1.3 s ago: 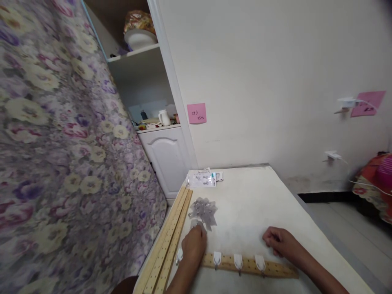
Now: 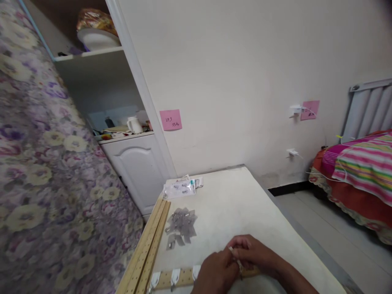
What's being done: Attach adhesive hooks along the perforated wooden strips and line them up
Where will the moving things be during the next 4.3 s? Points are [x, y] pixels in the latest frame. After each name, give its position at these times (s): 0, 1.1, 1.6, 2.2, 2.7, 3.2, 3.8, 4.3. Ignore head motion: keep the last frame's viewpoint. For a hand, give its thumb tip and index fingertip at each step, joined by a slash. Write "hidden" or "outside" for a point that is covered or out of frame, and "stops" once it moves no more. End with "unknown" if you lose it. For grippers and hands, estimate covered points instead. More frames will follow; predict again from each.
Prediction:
right hand: [232, 253]/[228, 255] [258, 258]/[254, 255] [259, 258]/[254, 255] [259, 258]/[252, 254] [260, 258]/[253, 254] [259, 258]/[253, 255] [259, 259]/[255, 255] [259, 262]/[256, 255]

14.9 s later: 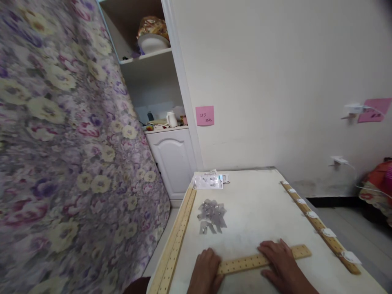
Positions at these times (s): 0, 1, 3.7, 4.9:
clear adhesive hook: [203, 228] [203, 228] [205, 249] [215, 275]
left hand: [220, 276]/[222, 266] [205, 258]/[207, 247] [199, 244]/[200, 251] [212, 268]/[211, 278]
right hand: [265, 271]/[258, 251] [269, 264]/[262, 254] [242, 264]/[245, 275] [214, 270]/[216, 270]

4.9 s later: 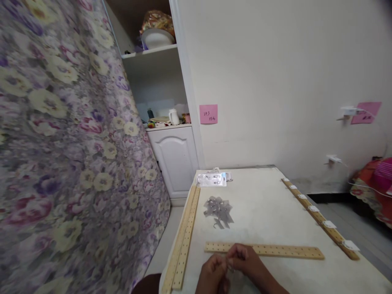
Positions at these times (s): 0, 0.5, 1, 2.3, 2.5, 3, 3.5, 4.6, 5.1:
clear adhesive hook: [228, 265] [222, 264] [216, 254] [209, 248] stops
left hand: [227, 258]/[225, 268] [217, 259]/[215, 269] [213, 262]/[212, 269] [207, 254]/[209, 252] stops
right hand: [228, 260]/[230, 261] [228, 265]/[229, 260] [222, 245]/[214, 243] [214, 239]/[207, 239] [213, 239]/[207, 239] [213, 243]/[207, 239] [212, 244]/[206, 240] [216, 249]/[212, 251] [214, 245]/[215, 252]

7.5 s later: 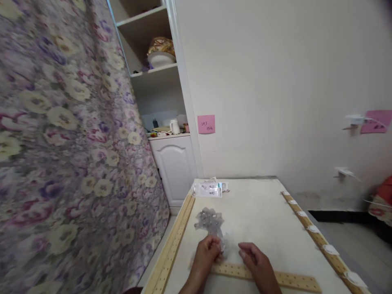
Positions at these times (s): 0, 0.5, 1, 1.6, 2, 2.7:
clear adhesive hook: [225, 246] [238, 271] [247, 260] [246, 258] [241, 265] [213, 268]
clear adhesive hook: [221, 253] [222, 254] [228, 247] [234, 240] stops
left hand: [221, 245]/[221, 246] [224, 273]/[225, 279] [228, 253]/[231, 255] [232, 240]/[236, 240] [238, 268]/[239, 281] [211, 271]/[213, 286]
right hand: [241, 252]/[239, 249] [242, 257]/[243, 263] [250, 249]/[250, 257] [249, 249]/[250, 255] [244, 255]/[245, 261] [216, 258]/[216, 262]

